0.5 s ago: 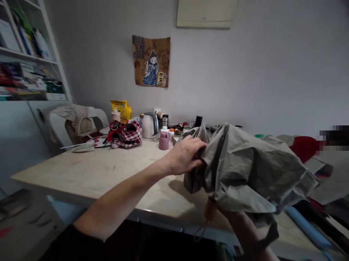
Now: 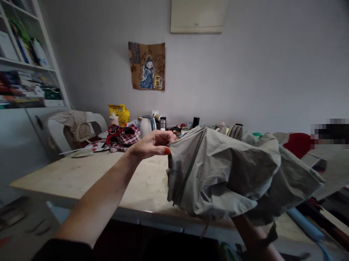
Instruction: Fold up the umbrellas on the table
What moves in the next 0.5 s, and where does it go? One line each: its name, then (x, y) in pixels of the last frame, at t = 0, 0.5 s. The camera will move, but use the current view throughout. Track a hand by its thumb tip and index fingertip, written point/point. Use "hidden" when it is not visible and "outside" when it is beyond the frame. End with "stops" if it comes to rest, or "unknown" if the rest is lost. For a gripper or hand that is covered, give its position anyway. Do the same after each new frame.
grey folding umbrella with wooden handle: (237, 173) (239, 162)
left hand: (176, 150)/(169, 148) (169, 136)/(164, 137)

